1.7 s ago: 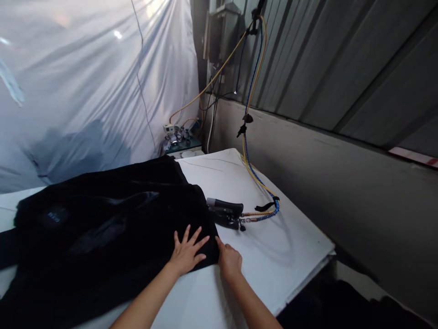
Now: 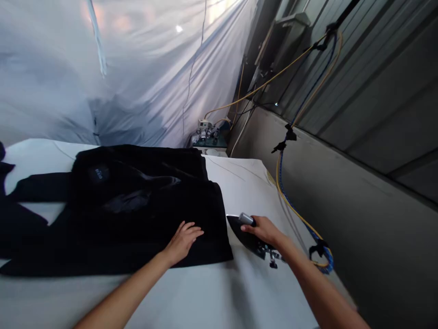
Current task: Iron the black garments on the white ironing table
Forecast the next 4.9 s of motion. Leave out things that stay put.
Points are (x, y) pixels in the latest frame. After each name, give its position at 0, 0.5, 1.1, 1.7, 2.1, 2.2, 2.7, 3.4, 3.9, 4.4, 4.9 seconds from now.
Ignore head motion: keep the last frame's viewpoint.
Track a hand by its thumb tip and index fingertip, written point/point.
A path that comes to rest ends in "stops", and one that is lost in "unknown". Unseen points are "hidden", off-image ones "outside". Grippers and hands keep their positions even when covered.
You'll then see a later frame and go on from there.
steam iron: (252, 234) (230, 256) (225, 247) (228, 238) (223, 245) (219, 248) (190, 250) (132, 249) (110, 254) (90, 253) (69, 240)
black jacket with shiny lining: (137, 210) (137, 210) (137, 210) (137, 210) (137, 210) (137, 210) (137, 210) (137, 207) (74, 209) (84, 206) (80, 204)
left hand: (193, 238)/(204, 232) (207, 226)/(219, 216) (216, 209)/(221, 213) (156, 253)/(165, 245) (164, 254)/(165, 235) (163, 251)/(163, 233) (127, 258)/(128, 246) (44, 236)/(36, 233) (25, 232)/(30, 241) (26, 234)/(46, 226) (16, 232)/(22, 211)
right hand: (240, 227)/(247, 228) (222, 264)/(230, 250) (217, 256)/(225, 247) (217, 238)/(224, 232) (212, 247)/(222, 240) (210, 252)/(220, 243) (176, 259)/(189, 246) (107, 257)/(127, 244) (77, 265)/(108, 245) (52, 260)/(92, 245) (28, 241)/(70, 232)

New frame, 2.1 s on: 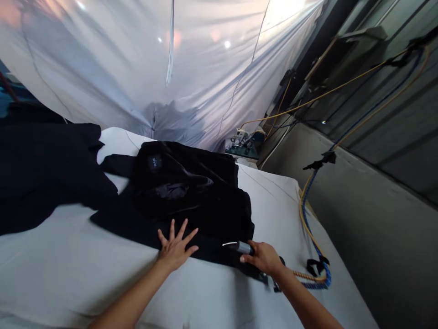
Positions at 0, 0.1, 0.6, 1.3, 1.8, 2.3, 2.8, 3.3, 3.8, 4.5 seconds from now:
steam iron: (250, 258) (246, 259) (219, 250) (173, 232) (159, 231) (147, 225) (134, 210) (133, 212) (115, 223) (119, 207)
black jacket with shiny lining: (185, 201) (185, 201) (185, 201) (182, 198) (148, 188) (151, 187) (149, 185) (143, 186) (142, 187) (139, 188)
left hand: (194, 246)/(196, 229) (193, 244)/(195, 227) (165, 239)/(167, 229) (116, 201)/(112, 198) (110, 196)/(110, 203) (108, 197)/(117, 194) (103, 193)/(107, 180) (95, 215)/(101, 211) (105, 196)/(116, 191) (97, 213)/(92, 219)
right hand: (240, 256)/(249, 253) (238, 260)/(247, 255) (208, 254)/(218, 247) (157, 232)/(170, 227) (138, 231)/(157, 223) (124, 221)/(146, 219) (112, 202)/(133, 204) (110, 207)/(130, 204) (94, 219)/(112, 215) (99, 198)/(118, 199)

